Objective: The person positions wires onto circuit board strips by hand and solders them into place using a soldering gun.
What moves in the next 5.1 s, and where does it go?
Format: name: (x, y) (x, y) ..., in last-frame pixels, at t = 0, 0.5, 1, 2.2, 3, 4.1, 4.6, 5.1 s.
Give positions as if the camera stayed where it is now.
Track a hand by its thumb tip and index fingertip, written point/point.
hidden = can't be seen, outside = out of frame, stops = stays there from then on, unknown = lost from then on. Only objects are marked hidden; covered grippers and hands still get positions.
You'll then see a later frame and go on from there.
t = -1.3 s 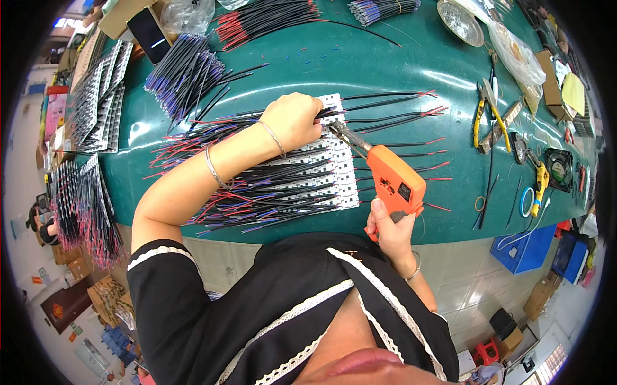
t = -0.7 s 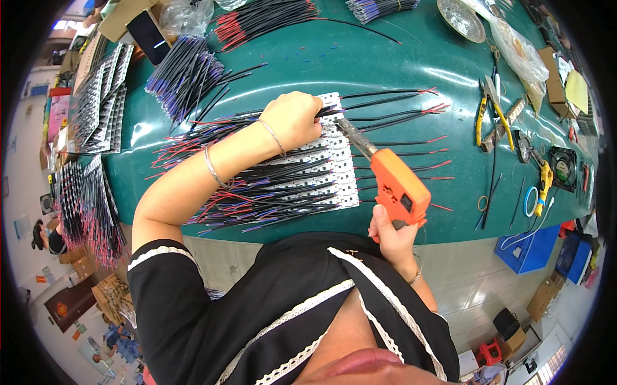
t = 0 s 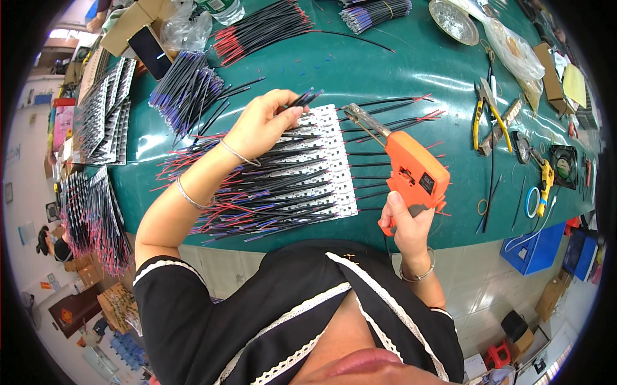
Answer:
orange soldering gun: (412, 167) (397, 167) (383, 171) (392, 174) (377, 179) (386, 155) (370, 159) (362, 163)
small bunch of black wires with blue tips: (297, 103) (299, 111) (306, 114) (311, 112) (313, 115) (305, 107) (312, 109) (314, 106)
left hand: (300, 114)/(300, 111) (304, 118)/(299, 111) (308, 123)/(301, 118) (310, 120)/(302, 116) (311, 122)/(304, 118) (306, 112)/(303, 108) stops
right hand: (393, 192)/(392, 180) (379, 194)/(382, 186) (365, 197)/(370, 193) (376, 198)/(376, 191) (362, 204)/(367, 192) (369, 181)/(373, 175) (356, 185)/(363, 174) (350, 187)/(363, 179)

